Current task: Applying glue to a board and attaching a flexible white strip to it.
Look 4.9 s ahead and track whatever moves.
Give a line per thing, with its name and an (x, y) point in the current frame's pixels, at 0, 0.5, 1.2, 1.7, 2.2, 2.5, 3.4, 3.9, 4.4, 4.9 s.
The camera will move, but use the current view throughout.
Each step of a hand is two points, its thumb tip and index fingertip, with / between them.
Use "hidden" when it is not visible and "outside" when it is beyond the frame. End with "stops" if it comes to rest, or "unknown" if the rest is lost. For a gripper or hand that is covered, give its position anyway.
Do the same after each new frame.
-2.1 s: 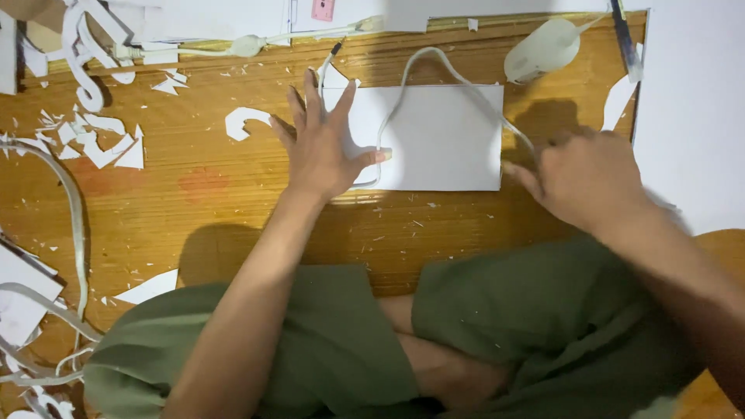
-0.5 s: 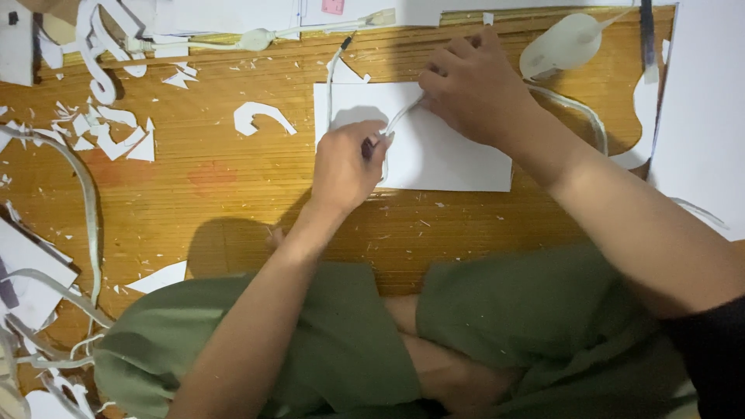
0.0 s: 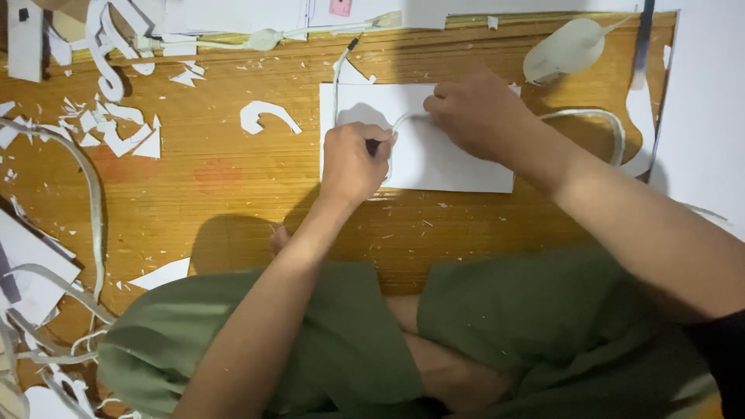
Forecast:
flexible white strip: (410, 115) (401, 138) (401, 147) (397, 147) (397, 135) (393, 133) (391, 133) (389, 129) (384, 174) (403, 185)
left hand: (385, 144)/(388, 138) (379, 143)/(386, 139) (381, 144)/(387, 140) (381, 144)/(386, 140) (401, 140)/(372, 150) (397, 139)/(375, 153) (395, 138)/(371, 142) (388, 136)/(376, 143) stops
right hand: (434, 114)/(445, 112) (405, 170)/(410, 172) (390, 190)/(406, 184) (390, 176)/(397, 183) (389, 183)/(396, 185) (389, 178)/(394, 185) (387, 180)/(393, 184) (389, 179)/(395, 181) (393, 182)/(399, 188) (519, 83)/(587, 27)

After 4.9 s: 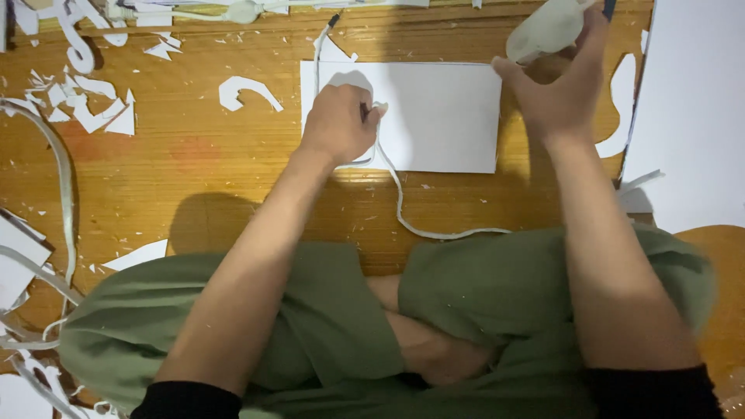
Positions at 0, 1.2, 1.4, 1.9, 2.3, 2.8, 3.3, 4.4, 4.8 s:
translucent glue bottle: (545, 30) (474, 159) (466, 157) (466, 177) (473, 158) (472, 142) (468, 163) (560, 21) (550, 15)
right hand: (504, 63)/(570, 4) (467, 177)/(472, 143) (457, 176)/(467, 143) (462, 197)/(457, 161) (468, 179)/(464, 142) (456, 165)/(463, 129) (455, 183)/(457, 150) (525, 56)/outside (521, 62)/(585, 25)

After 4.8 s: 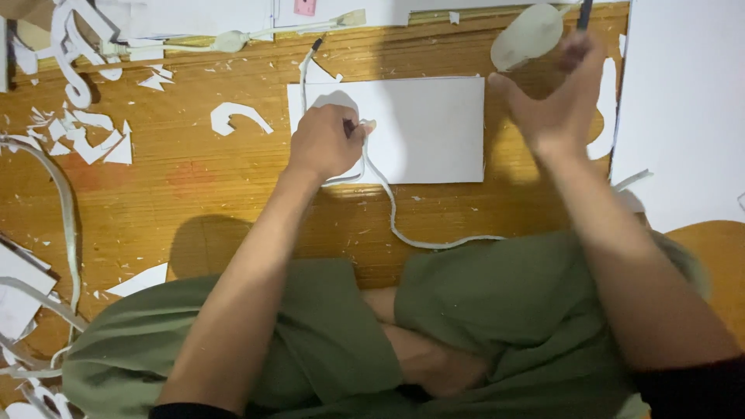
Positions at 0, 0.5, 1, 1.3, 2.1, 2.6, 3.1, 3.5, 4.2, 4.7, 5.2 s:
translucent glue bottle: (526, 37) (526, 37) (526, 37) (526, 37) (526, 37) (526, 37) (462, 109) (445, 159) (422, 150) (408, 143) (399, 127)
left hand: (363, 130)/(352, 144) (355, 132)/(353, 136) (357, 130)/(352, 136) (360, 128)/(343, 137) (350, 156)/(332, 166) (352, 154)/(336, 169) (360, 153)/(338, 176) (353, 159)/(343, 171) (354, 159)/(344, 174) (353, 160)/(344, 174) (363, 157)/(342, 177)
right hand: (500, 78)/(559, 43) (365, 168)/(377, 178) (368, 166)/(382, 171) (366, 167)/(385, 170) (366, 165)/(389, 180) (484, 80)/(525, 14) (448, 138)/(464, 94) (436, 178)/(460, 138) (425, 165)/(448, 138) (424, 163)/(439, 131) (413, 140)/(435, 120)

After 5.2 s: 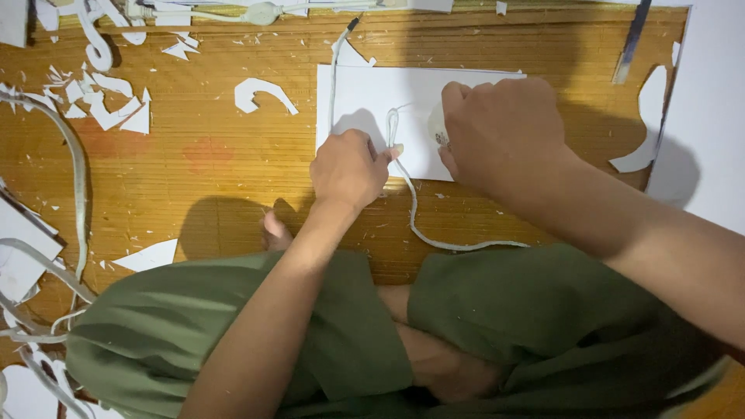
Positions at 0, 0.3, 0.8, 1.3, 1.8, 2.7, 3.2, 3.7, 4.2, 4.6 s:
translucent glue bottle: (445, 126) (444, 148) (445, 139) (514, 103) (584, 24) (569, 38) stops
left hand: (393, 151)/(369, 171) (385, 154)/(370, 165) (380, 154)/(370, 162) (385, 152)/(369, 166) (380, 154)/(367, 161) (379, 155)/(370, 150) (378, 154)/(363, 144) (372, 175)/(369, 152) (380, 164)/(357, 165) (384, 160)/(369, 163)
right hand: (453, 139)/(481, 119) (459, 154)/(476, 138) (462, 152)/(482, 132) (492, 123)/(519, 93) (544, 41)/outside (374, 253)/(387, 268) (440, 246)/(447, 233) (499, 197)/(497, 178) (464, 223)/(465, 206) (445, 236)/(441, 202)

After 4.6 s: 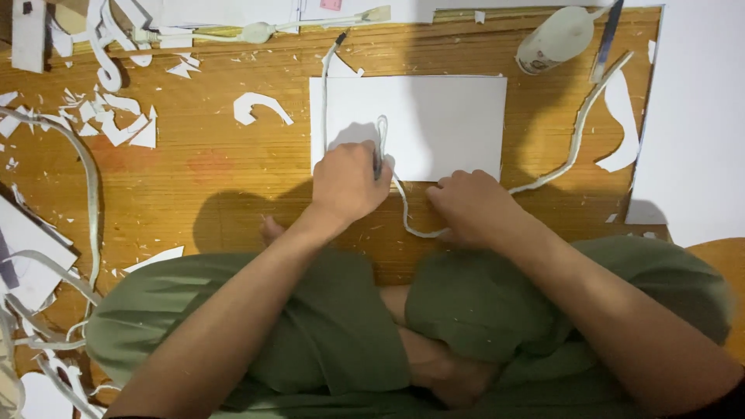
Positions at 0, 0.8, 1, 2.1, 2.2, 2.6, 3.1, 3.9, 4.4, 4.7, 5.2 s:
translucent glue bottle: (554, 41) (554, 41) (558, 39) (459, 200) (456, 203) (459, 212) (466, 206) (464, 209) (438, 203) (433, 209) (435, 213)
right hand: (443, 235)/(439, 203) (549, 104)/(618, 65) (536, 73)/(578, 18) (433, 204)/(461, 193) (431, 205)/(458, 195) (434, 223)/(456, 206) (444, 216)/(466, 207) (437, 206)/(467, 215) (402, 193)/(434, 201) (400, 196)/(431, 206) (405, 199)/(433, 209)

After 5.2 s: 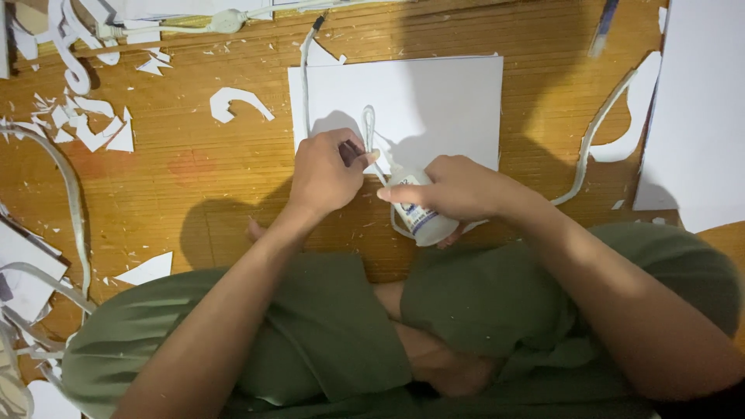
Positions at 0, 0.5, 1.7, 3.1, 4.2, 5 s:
flexible white strip: (381, 175) (386, 178) (381, 184) (383, 129) (390, 156) (386, 124)
translucent glue bottle: (420, 206) (478, 103) (528, 50) stops
left hand: (367, 158)/(363, 157) (372, 157)/(359, 159) (361, 156)/(350, 158) (355, 147)/(352, 152) stops
right hand: (387, 194)/(420, 201) (458, 116)/(467, 101) (389, 229)/(407, 210) (412, 133)/(421, 138) (431, 185)/(448, 167) (423, 143)/(433, 153)

